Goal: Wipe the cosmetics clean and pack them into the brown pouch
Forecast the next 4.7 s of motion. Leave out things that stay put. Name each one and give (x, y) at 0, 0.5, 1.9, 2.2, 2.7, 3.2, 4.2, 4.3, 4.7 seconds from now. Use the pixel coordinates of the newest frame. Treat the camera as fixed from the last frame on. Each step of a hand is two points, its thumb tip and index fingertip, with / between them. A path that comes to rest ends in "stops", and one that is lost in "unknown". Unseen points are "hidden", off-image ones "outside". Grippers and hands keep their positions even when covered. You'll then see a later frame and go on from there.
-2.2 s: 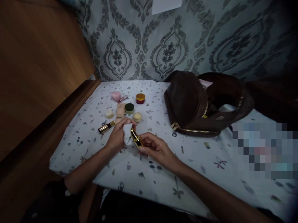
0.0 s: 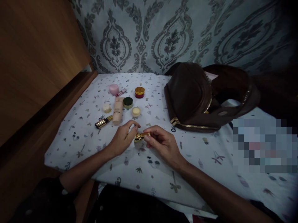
gold cosmetic bottle: (142, 136) (141, 137) (140, 132) (139, 138) (141, 131) (144, 128) outside outside (254, 85)
white wipe: (134, 131) hidden (127, 126) (132, 131) (126, 134) (134, 134) (211, 128) hidden hidden
left hand: (138, 126)/(140, 129) (142, 128)/(142, 132) (134, 120)/(136, 120) (143, 130)/(141, 137) (136, 119)/(138, 122) (141, 122)/(139, 116) (213, 126)/(221, 114) (213, 126)/(226, 118) (198, 125)/(227, 114)
right hand: (143, 136)/(143, 134) (144, 137)/(141, 136) (145, 134)/(145, 133) (143, 139)/(141, 138) (146, 132)/(147, 128) (145, 135)/(148, 134) outside outside (249, 84)/(244, 89)

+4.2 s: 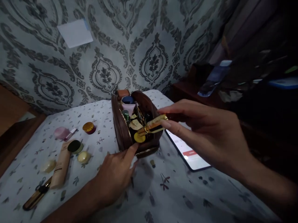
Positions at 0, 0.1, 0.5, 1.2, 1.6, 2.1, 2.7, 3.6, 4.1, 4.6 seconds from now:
gold cosmetic bottle: (153, 126) (147, 123) (140, 121) (141, 119) hidden hidden hidden hidden hidden (148, 119)
white wipe: (133, 164) hidden hidden hidden hidden hidden hidden hidden hidden (131, 157)
left hand: (135, 160)/(140, 144) (134, 161)/(142, 147) (128, 161)/(141, 145) (127, 161)/(141, 144) (129, 162)/(140, 145) (130, 162)/(139, 146) (133, 162)/(139, 146) (127, 156)/(138, 146) (128, 159)/(138, 148) (136, 156)/(138, 138)
right hand: (160, 122)/(158, 115) (150, 121)/(148, 114) (135, 123)/(136, 126) (142, 120)/(144, 126) (138, 125)/(134, 127) (138, 125)/(131, 126) (137, 124)/(131, 124) unknown

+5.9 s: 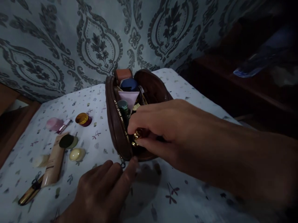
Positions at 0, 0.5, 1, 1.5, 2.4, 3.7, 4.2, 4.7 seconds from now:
gold cosmetic bottle: (138, 135) (133, 144) hidden hidden hidden (127, 143) hidden hidden
white wipe: hidden (127, 188) (126, 190) (120, 165) hidden (111, 171) hidden hidden
left hand: (125, 176)/(135, 161) (126, 179)/(133, 160) (126, 180)/(133, 161) (120, 157)/(126, 133) (121, 159)/(126, 135) (116, 164)/(119, 137) (104, 198)/(110, 181) (60, 202)/(71, 191)
right hand: (141, 137)/(145, 151) (141, 144)/(138, 151) (134, 150)/(132, 155) (134, 145)/(135, 146) (135, 143)/(136, 147) unknown

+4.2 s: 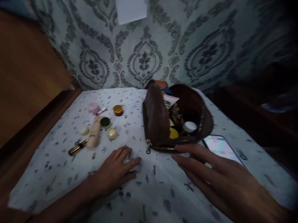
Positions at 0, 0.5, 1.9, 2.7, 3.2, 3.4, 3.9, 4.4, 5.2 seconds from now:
gold and black cosmetic bottle: (78, 147) (78, 147) (117, 153) (115, 154) (117, 167) (116, 168) (117, 162) (116, 157) (117, 163)
white wipe: hidden hidden (106, 164) (103, 153) (105, 156) (105, 158) (105, 162) (106, 159) (108, 155)
left hand: (131, 171)/(139, 160) (101, 162)/(110, 156) (109, 159)/(115, 155) (102, 145)/(107, 135) (110, 161)/(114, 162) (111, 157)/(105, 168) (109, 152)/(110, 157) unknown
right hand: (189, 164)/(173, 159) (120, 176)/(116, 181) (110, 171)/(111, 159) (112, 164)/(116, 162) (111, 167)/(116, 173) (108, 173)/(116, 175) (112, 171)/(114, 159) (114, 168)/(116, 156) (112, 171)/(112, 161)

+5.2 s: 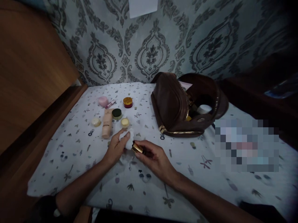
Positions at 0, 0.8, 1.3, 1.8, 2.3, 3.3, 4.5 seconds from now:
gold and black cosmetic bottle: (136, 147) (136, 143) (138, 136) (140, 147) (138, 139) (135, 142) (268, 96)
white wipe: (128, 139) (130, 143) (136, 144) (133, 144) (125, 140) (124, 145) (194, 136)
left hand: (131, 133)/(130, 138) (127, 129)/(137, 129) (140, 145)/(142, 135) (136, 141)/(137, 143) (130, 127)/(136, 133) (125, 127)/(129, 134) (187, 138)/(198, 119)
right hand: (135, 153)/(133, 144) (136, 150)/(135, 145) (141, 148)/(136, 138) (141, 144)/(140, 144) (145, 140)/(144, 137) (142, 143)/(141, 144) (285, 104)/(287, 93)

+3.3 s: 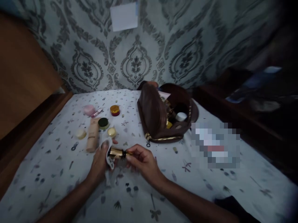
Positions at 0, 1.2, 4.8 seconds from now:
gold and black cosmetic bottle: (121, 154) (215, 112) hidden
white wipe: (109, 157) (173, 143) (175, 146)
left hand: (109, 140)/(115, 144) (167, 146)/(175, 127) (174, 146)/(176, 133)
right hand: (126, 156)/(127, 155) (232, 117)/(232, 108) unknown

